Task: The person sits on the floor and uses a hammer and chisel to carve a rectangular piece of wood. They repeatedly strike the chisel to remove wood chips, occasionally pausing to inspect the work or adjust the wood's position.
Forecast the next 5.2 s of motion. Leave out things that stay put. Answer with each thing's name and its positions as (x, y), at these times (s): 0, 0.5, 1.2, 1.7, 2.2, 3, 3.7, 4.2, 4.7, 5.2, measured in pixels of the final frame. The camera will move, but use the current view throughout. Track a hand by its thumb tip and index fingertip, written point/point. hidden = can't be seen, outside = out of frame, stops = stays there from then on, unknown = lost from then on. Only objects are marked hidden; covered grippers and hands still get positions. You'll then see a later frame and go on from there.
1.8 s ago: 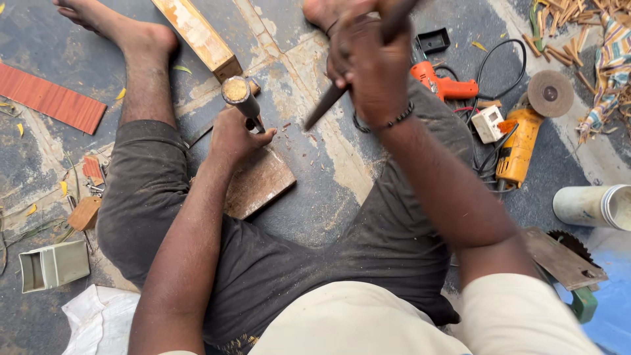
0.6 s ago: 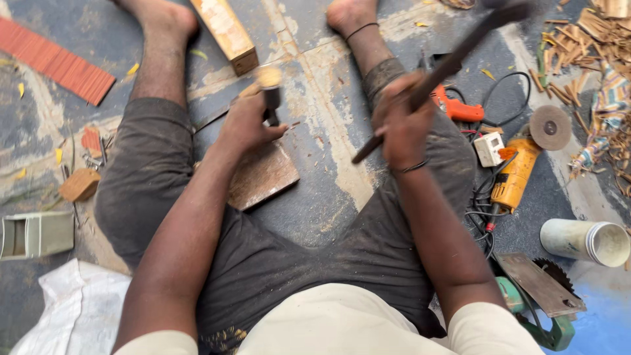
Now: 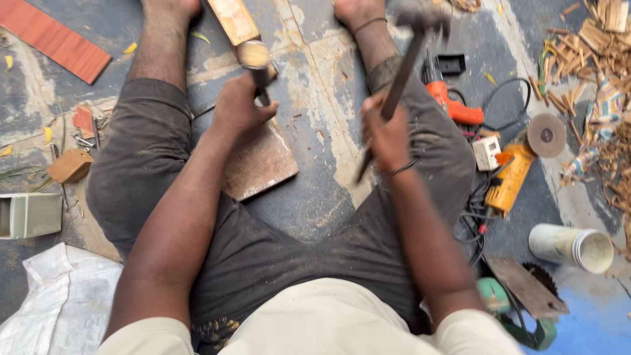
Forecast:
claw hammer: (400, 84) (359, 135) (376, 148) (428, 156) (394, 187) (369, 191) (366, 196) (367, 200) stops
wide chisel with dark grey handle: (260, 77) (215, 85) (169, 110) (186, 334) (223, 144) (220, 123) (210, 101) (246, 144) (240, 174) (240, 165)
left hand: (274, 108)/(262, 92) (258, 108)/(242, 97) (242, 116)/(209, 106) (355, 250)/(283, 248) (311, 130)/(274, 96) (269, 122)/(265, 122) (250, 121)/(236, 110) (280, 146)/(263, 146) (274, 176)/(261, 162) (275, 173)/(262, 149)
right hand: (366, 106)/(369, 112) (346, 140)/(350, 143) (360, 143)/(364, 153) (415, 149)/(413, 149) (385, 180)/(380, 180) (359, 192)/(355, 190) (355, 190)/(349, 192) (355, 188)/(349, 191) (358, 188)/(358, 195) (355, 197)/(353, 197)

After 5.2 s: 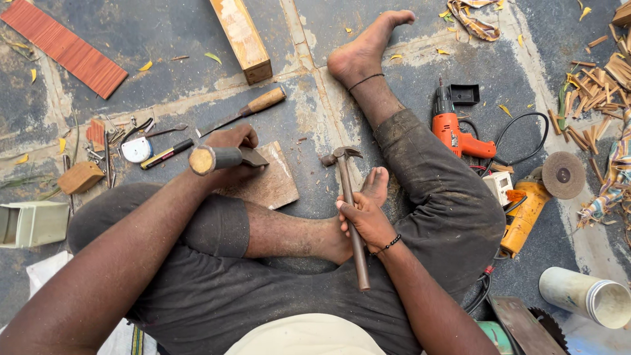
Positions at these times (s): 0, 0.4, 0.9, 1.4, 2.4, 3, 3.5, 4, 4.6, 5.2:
claw hammer: (350, 209) (349, 204) (355, 208) (349, 168) (298, 119) (320, 114) (347, 113) (334, 83) (246, 74) (260, 87)
wide chisel with dark grey handle: (229, 158) (238, 151) (225, 147) (228, 160) (188, 116) (195, 122) (199, 131) (203, 130) (209, 128) (193, 130)
left hand: (262, 169)/(252, 145) (268, 164)/(257, 151) (262, 149)/(246, 121) (270, 173)/(265, 141) (262, 148)/(262, 104) (249, 149)/(233, 114) (246, 149)/(232, 122) (247, 147)/(233, 126) (250, 143)/(235, 119) (244, 141)/(228, 119)
right hand: (338, 201)/(337, 201) (335, 203)/(336, 196) (344, 210)/(343, 198) (325, 182)/(329, 162) (282, 122)/(290, 114) (304, 121)/(304, 112) (324, 123)/(320, 132) (294, 110)/(300, 121) (266, 75)/(275, 67) (287, 73)/(288, 64)

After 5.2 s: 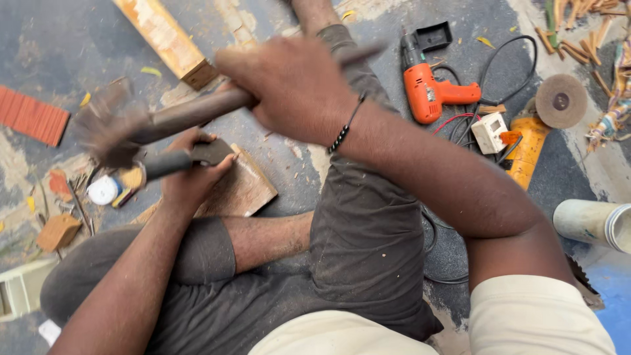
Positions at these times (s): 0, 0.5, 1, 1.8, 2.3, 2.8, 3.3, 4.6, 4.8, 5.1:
claw hammer: (212, 105) (146, 85) (146, 88) (126, 73) (280, 54) (191, 53) (220, 58) (350, 115) (340, 119) (313, 145)
wide chisel with dark grey handle: (179, 161) (189, 157) (188, 153) (176, 150) (210, 148) (207, 148) (204, 141) (221, 154) (200, 151) (220, 124)
left hand: (233, 156)/(211, 139) (236, 156)/(214, 138) (236, 157)/(214, 140) (234, 154)/(212, 137) (252, 153)/(231, 139) (253, 156)/(231, 140) (252, 150)/(231, 136) (232, 125)/(221, 107) (226, 121)/(222, 113) (241, 118)/(230, 127)
right hand: (236, 80)/(233, 71) (192, 89)/(214, 80) (182, 87)/(203, 75) (194, 92)/(192, 71) (232, 55)/(262, 63) (224, 77)/(241, 68) (253, 51)/(270, 46) (320, 113)/(322, 126) (322, 110)/(319, 106) (299, 131)/(295, 133)

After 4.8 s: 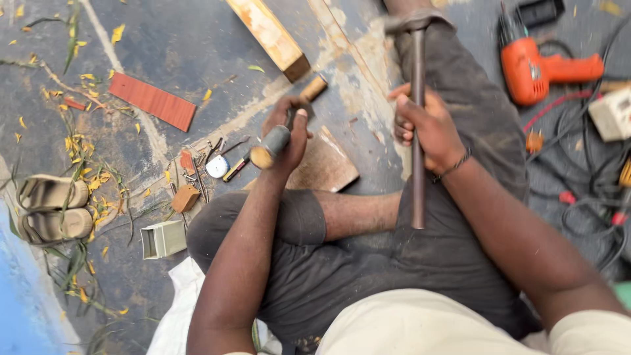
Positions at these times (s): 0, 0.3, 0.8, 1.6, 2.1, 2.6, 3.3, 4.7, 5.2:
claw hammer: (418, 108) (386, 136) (430, 112) (464, 31) (470, 21) (477, 71) (559, 15) (439, 218) (423, 228)
wide chisel with dark grey handle: (278, 138) (297, 113) (300, 113) (286, 116) (295, 114) (290, 107) (368, 174) (373, 161) (371, 165)
left hand: (303, 111)/(300, 103) (317, 108)/(305, 117) (332, 119)/(303, 102) (304, 102)/(293, 97) (320, 109)/(302, 107) (310, 108)/(297, 96) (399, 191)/(409, 177) (403, 169)/(398, 156) (401, 175)/(398, 157)
right hand: (400, 99)/(397, 96) (372, 121)/(367, 124) (409, 89)/(408, 106) (428, 85)/(434, 67) (435, 79)/(434, 77) (464, 60)/(455, 84) (487, 77)/(488, 80) (409, 238)/(411, 256) (398, 259)/(397, 275)

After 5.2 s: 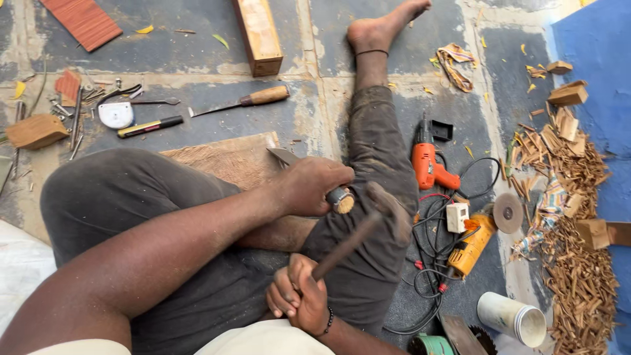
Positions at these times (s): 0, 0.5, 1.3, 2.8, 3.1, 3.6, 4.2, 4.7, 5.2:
claw hammer: (340, 251) (341, 283) (341, 254) (366, 170) (362, 172) (371, 168) (370, 167) (366, 165) (364, 162)
wide chisel with dark grey handle: (314, 180) (312, 178) (292, 111) (282, 98) (275, 95) (273, 111) (273, 118) (270, 136) (258, 130)
left hand: (335, 200)/(341, 184) (334, 197)/(339, 183) (304, 125)/(304, 87) (295, 151)/(295, 124) (300, 150)/(294, 120) (299, 147)/(290, 121) (299, 145)/(290, 126) (298, 147)/(293, 126) (292, 148)/(282, 124)
right hand: (311, 274)/(299, 291) (291, 293)/(284, 308) (307, 265)/(295, 271) (355, 177)/(355, 170) (352, 182)/(352, 170) (357, 178)/(358, 171) (355, 178)/(357, 172) stops

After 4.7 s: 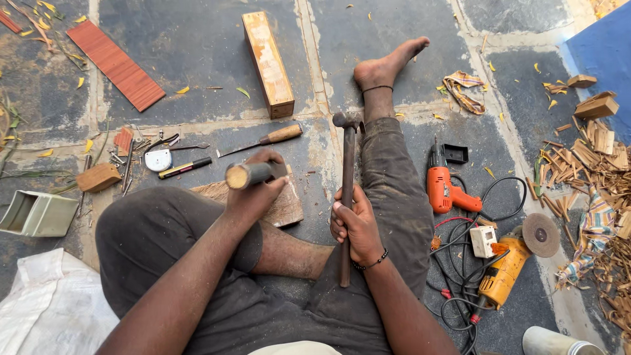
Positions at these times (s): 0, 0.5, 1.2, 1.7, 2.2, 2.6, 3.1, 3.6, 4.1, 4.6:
claw hammer: (347, 192) (346, 190) (343, 191) (381, 150) (367, 93) (288, 116) (278, 75) (349, 69) (352, 68) (349, 62)
wide chisel with dark grey handle: (256, 174) (248, 169) (247, 170) (248, 168) (248, 161) (250, 161) (252, 166) stops
right hand: (335, 204)/(337, 198) (334, 202)/(336, 197) (331, 206)/(334, 199) (346, 170)/(348, 173) (334, 102)/(331, 124) (293, 110)/(312, 112) (307, 90)/(308, 99) (321, 59)/(319, 77) (305, 72)/(315, 88) (311, 70)/(320, 79)

